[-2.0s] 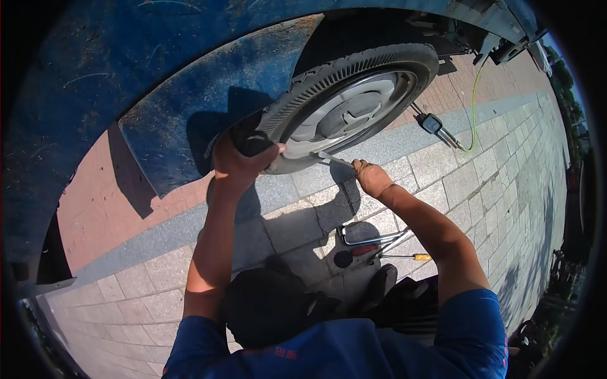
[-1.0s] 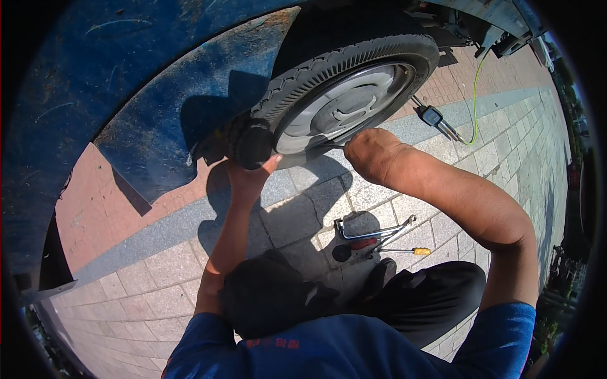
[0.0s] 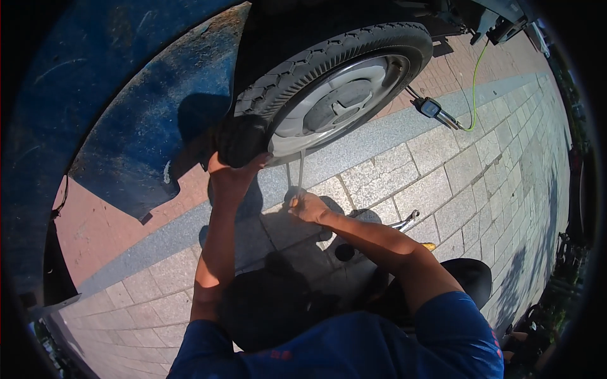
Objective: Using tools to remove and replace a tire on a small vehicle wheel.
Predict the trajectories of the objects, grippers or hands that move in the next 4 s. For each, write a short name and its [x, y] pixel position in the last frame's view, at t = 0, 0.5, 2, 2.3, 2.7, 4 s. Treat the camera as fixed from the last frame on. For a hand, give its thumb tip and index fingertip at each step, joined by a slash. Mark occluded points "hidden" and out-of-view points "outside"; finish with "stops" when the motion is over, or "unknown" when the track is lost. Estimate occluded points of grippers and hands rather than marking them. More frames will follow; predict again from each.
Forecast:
metal tire lever: [302, 176] [309, 173] hidden hidden [323, 145] [360, 115]
wheel with black tire and silver rim: [336, 99] [340, 98] [342, 95] [333, 93] [323, 94] [328, 90]
left hand: [273, 154]/[252, 138] [272, 138]/[231, 103] [262, 158]/[233, 126] [241, 152]/[233, 133] [254, 165]/[238, 138] [268, 159]/[244, 129]
right hand: [295, 205]/[294, 201] [324, 192]/[323, 191] [270, 172]/[273, 163] [243, 168]/[238, 158] [324, 146]/[331, 150] [374, 88]/[370, 101]

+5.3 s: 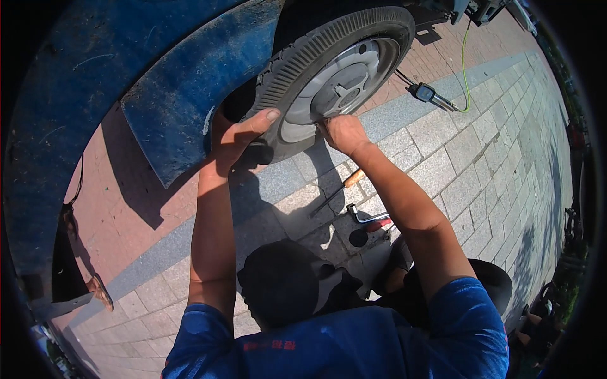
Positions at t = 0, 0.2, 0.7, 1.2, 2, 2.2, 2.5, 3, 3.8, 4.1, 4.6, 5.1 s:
metal tire lever: [322, 131] [323, 137] [324, 132] [312, 137] [314, 161] [304, 168] [296, 166] [314, 176] [341, 211] [337, 210] hidden hidden
wheel with black tire and silver rim: [337, 89] [330, 83] [326, 85] [321, 90] [322, 86] [307, 84] [303, 85] [315, 83] [303, 85] [299, 83] [280, 93] [256, 108]
left hand: [278, 113]/[233, 82] [274, 111]/[258, 81] [284, 106]/[275, 108] [293, 78]/[290, 78] [205, 60]/[217, 59] [179, 103]/[198, 95] [203, 119]/[216, 115] [203, 100]/[215, 94] [190, 91]/[203, 87] [184, 100]/[201, 91] [179, 130]/[188, 121] [164, 147]/[171, 137]
right hand: [319, 127]/[332, 132] [312, 122]/[320, 130] [316, 114]/[317, 121] [305, 122]/[307, 132] [293, 133]/[293, 147] [281, 135]/[282, 149] [277, 130]/[277, 144] [282, 123]/[280, 137] [275, 117]/[271, 137] [269, 121]/[265, 136] [294, 171]/[299, 181] [425, 108]/[426, 94]

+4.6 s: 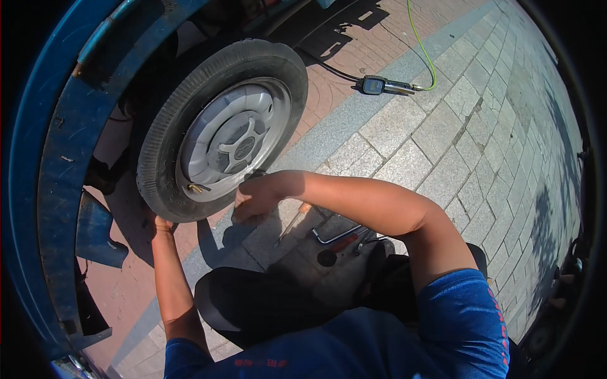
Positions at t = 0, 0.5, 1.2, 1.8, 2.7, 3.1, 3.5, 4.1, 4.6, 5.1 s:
wheel with black tire and silver rim: [230, 135] [215, 153] [226, 143] [237, 128] [247, 129] [244, 126] [231, 129] stops
tire inflator gauge with green air hose: [377, 86] [375, 87] [379, 193] [336, 231] [352, 219] [309, 218] [301, 211] [288, 210] [303, 208] [293, 221]
left hand: [152, 193]/[159, 182] [147, 207]/[152, 196] [147, 195]/[157, 180] [153, 179]/[170, 172] [158, 177]/[166, 167] [151, 179]/[160, 169] [203, 232]/[213, 226] [193, 221]/[206, 216] [213, 207]/[224, 203] [212, 209]/[220, 206]
right hand: [235, 216]/[246, 221] [392, 99]/[390, 83] [402, 183]/[397, 173] [362, 220]/[354, 201] [292, 261]/[295, 259] [253, 240]/[259, 239] [237, 232]/[244, 232] [237, 212]/[251, 216] [198, 179]/[201, 187] [198, 181]/[201, 190]

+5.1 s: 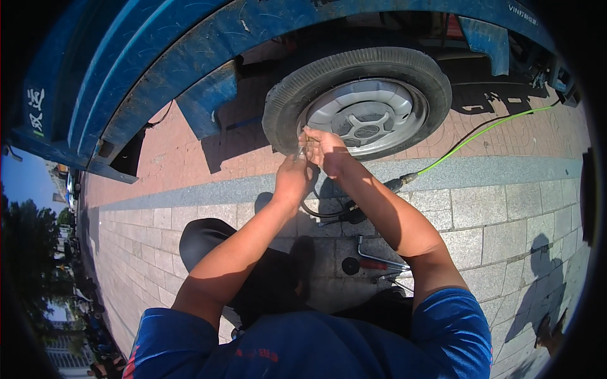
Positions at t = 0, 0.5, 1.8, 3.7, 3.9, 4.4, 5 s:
tire inflator gauge with green air hose: [358, 212] [360, 215] [360, 214] [382, 187] [387, 190] stops
left hand: [302, 156]/[310, 160] [309, 157]/[315, 161] [306, 150]/[313, 164] [307, 144]/[318, 151] [303, 141]/[316, 147] [300, 139]/[317, 146] [304, 148]/[301, 149]

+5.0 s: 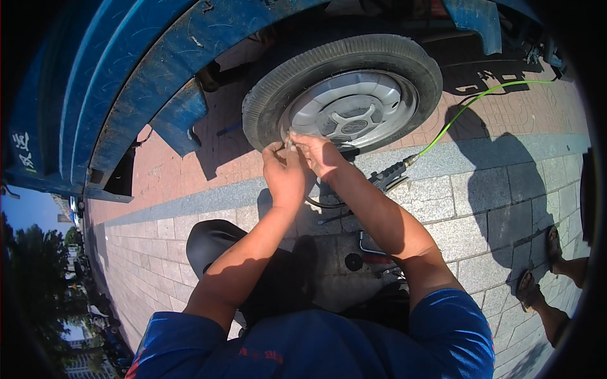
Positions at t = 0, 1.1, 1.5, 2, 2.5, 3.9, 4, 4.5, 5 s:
tire inflator gauge with green air hose: [381, 180] [371, 194] [371, 206] [371, 216] [370, 217] [364, 213] stops
right hand: [293, 132]/[289, 138] [395, 181]/[385, 166] [399, 205]/[391, 188] [398, 209]/[400, 199] [395, 211]/[399, 199] [392, 208]/[393, 197] stops

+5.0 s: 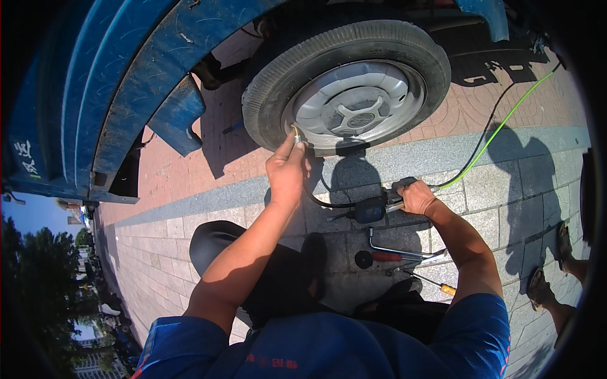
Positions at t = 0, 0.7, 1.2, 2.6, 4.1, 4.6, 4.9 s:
right hand: [402, 203]/[403, 193] [403, 199]/[405, 191] [407, 203]/[408, 192] [401, 207]/[404, 196] [297, 127]/[297, 134] [298, 129]/[297, 133] [315, 140]/[320, 148]

